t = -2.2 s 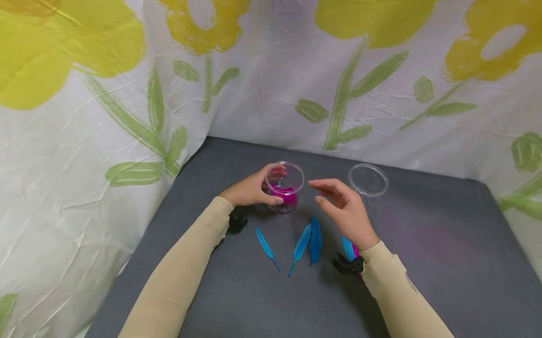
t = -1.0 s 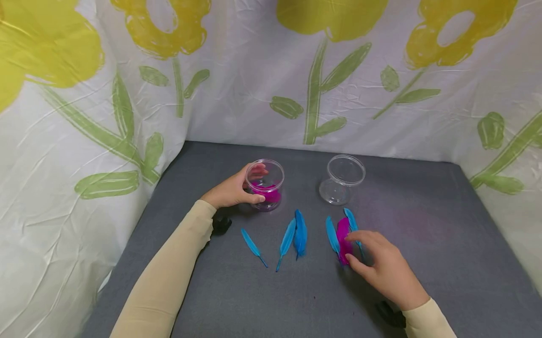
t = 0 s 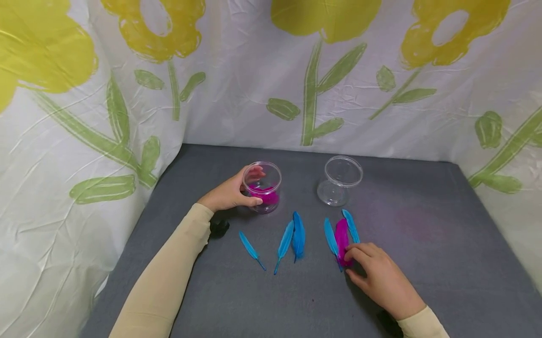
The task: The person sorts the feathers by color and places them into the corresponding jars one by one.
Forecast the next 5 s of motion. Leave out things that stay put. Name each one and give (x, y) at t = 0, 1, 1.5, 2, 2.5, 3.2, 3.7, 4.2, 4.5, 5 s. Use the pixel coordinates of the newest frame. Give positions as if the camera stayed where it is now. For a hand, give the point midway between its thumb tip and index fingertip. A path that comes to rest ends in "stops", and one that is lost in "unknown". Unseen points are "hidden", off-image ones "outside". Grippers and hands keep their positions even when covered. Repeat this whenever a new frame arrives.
magenta feather: (342, 240) (342, 238) (345, 233) (337, 225) (318, 209) (289, 187) (272, 179) (268, 179) (266, 179) (264, 191)
right hand: (341, 266) (342, 258) (353, 247) (345, 234) (328, 221) (295, 197) (276, 187) (269, 185) (267, 184) (264, 186)

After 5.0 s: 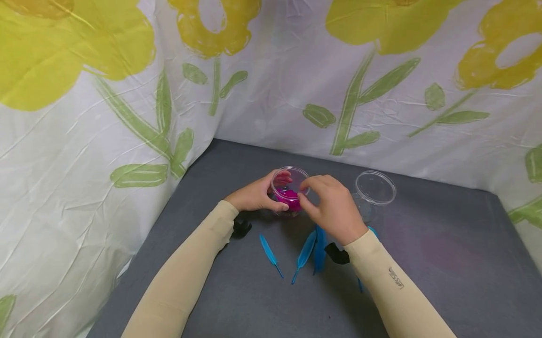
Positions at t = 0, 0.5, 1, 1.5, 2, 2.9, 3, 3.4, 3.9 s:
small light blue feather: (269, 253) (269, 253) (269, 253) (269, 253) (269, 253) (269, 253) (269, 253) (269, 253) (279, 271)
left hand: (284, 189) (284, 190) (285, 190) (285, 191) (285, 193) (270, 196) (266, 199) (271, 238) (284, 266)
right hand: (295, 193) (314, 196) (353, 197) (383, 183) (382, 185) (371, 188) (371, 188) (370, 188) (365, 190)

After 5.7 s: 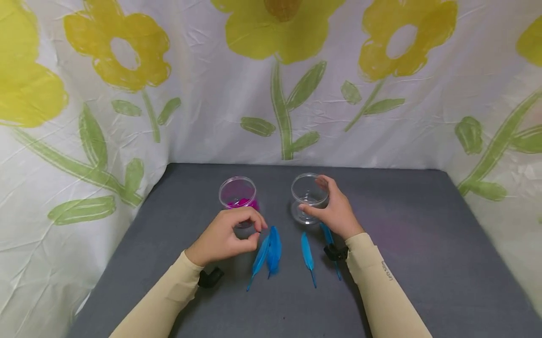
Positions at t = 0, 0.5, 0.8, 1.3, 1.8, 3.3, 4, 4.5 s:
small light blue feather: (258, 238) (285, 203) (297, 188) (302, 184) (304, 186) (306, 200) stops
left hand: (253, 235) (277, 194) (287, 178) (291, 173) (296, 175) (287, 206) (251, 248) (244, 270)

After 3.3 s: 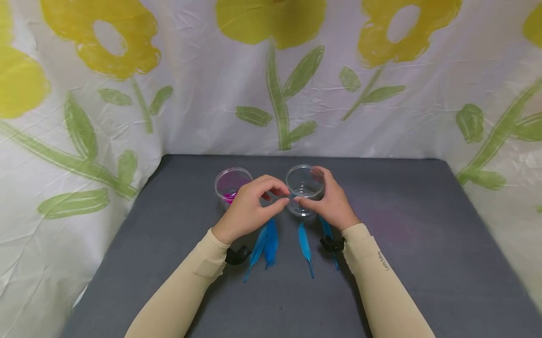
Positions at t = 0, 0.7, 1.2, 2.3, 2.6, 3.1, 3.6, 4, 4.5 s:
light blue feather: (257, 250) (257, 250) (257, 250) (252, 245) (258, 245) (258, 243) (237, 236) (226, 237) (251, 236)
left hand: (284, 198) (247, 241) (241, 263) (244, 268) (246, 263) (247, 264) (244, 260) (246, 261) (254, 239)

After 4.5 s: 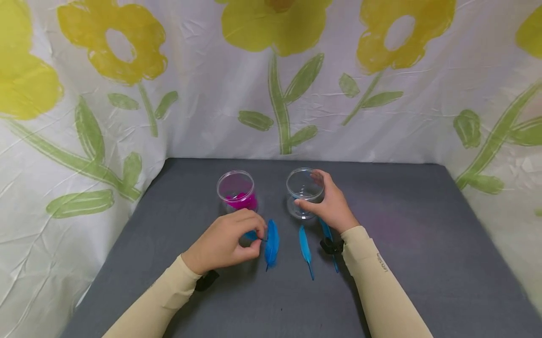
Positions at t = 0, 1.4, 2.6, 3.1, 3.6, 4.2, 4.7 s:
light blue feather: (252, 236) (301, 178) (307, 195) stops
left hand: (255, 239) (295, 164) (300, 171) (291, 177) (275, 199) (265, 231) (265, 251)

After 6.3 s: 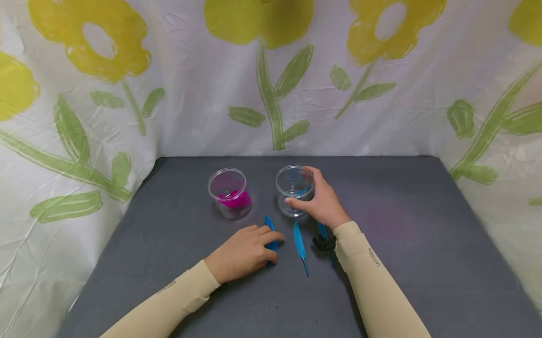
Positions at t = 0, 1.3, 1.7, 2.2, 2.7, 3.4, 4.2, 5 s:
wide darker blue feather: (272, 238) (277, 209) (280, 185) (291, 171) (295, 174) (301, 187) stops
left hand: (269, 258) (274, 208) (275, 172) (284, 159) (290, 164) (290, 173) (292, 198) (302, 249)

